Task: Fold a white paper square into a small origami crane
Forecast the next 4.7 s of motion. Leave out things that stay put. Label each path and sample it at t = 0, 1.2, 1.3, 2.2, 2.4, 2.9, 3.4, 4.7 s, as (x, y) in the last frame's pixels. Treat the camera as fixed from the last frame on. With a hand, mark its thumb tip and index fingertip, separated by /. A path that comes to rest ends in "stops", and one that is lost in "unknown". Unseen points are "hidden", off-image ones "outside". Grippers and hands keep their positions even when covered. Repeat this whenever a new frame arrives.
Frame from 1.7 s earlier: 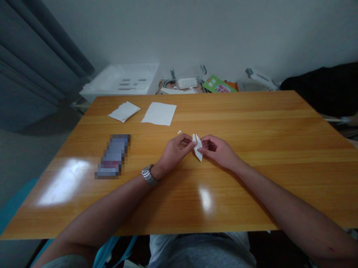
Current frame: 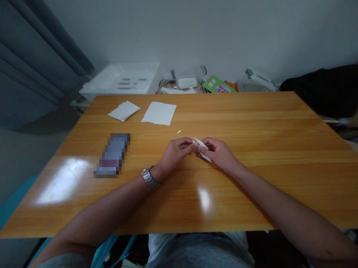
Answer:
right hand: (197, 147)/(198, 150) (197, 147)/(199, 150) (199, 147)/(199, 149) (197, 149)/(196, 150) (197, 148)/(197, 150) (198, 146)/(197, 148) (198, 146)/(198, 147) (200, 143)/(200, 143)

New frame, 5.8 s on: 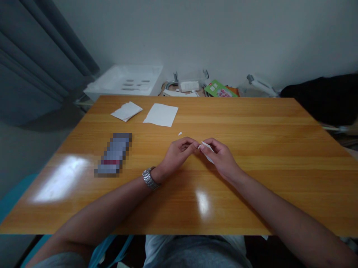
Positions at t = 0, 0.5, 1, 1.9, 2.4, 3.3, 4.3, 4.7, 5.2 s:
white origami paper crane: (207, 150) (204, 150) (200, 146) (199, 145) (199, 141) (198, 143) (199, 143) (200, 147) (204, 155)
left hand: (199, 145)/(199, 148) (198, 145)/(196, 146) (192, 139)/(190, 144) (191, 138)/(190, 143) (190, 136)/(189, 142) (193, 141)/(191, 144) (191, 140)/(190, 143) (197, 148)/(198, 141) (195, 147)/(198, 144)
right hand: (201, 146)/(201, 149) (199, 148)/(201, 148) (199, 148)/(199, 147) (200, 147)/(201, 140) (203, 144)/(205, 145) (205, 144)/(205, 144) (207, 142)/(207, 143) (205, 145)/(205, 147) (205, 145)/(205, 145)

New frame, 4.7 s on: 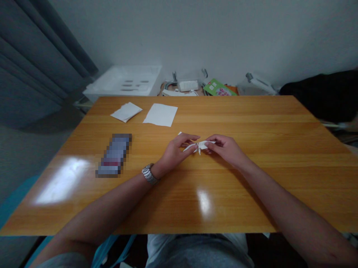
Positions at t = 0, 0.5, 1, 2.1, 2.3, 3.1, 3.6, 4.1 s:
white origami paper crane: (200, 146) (204, 153) (201, 151) (200, 145) (199, 143) (201, 152) (200, 143) (199, 144)
left hand: (197, 147)/(198, 140) (195, 146)/(198, 143) (198, 150)/(198, 149) (194, 143)/(193, 143) (193, 142)/(192, 142) (198, 150)/(199, 149) (196, 144)/(194, 147) (192, 141)/(193, 143)
right hand: (205, 144)/(205, 146) (205, 143)/(205, 144) (206, 141)/(205, 140) (206, 145)/(205, 145) (206, 144)/(206, 145) (204, 143)/(206, 139) (207, 139)/(213, 137) (205, 142)/(206, 147)

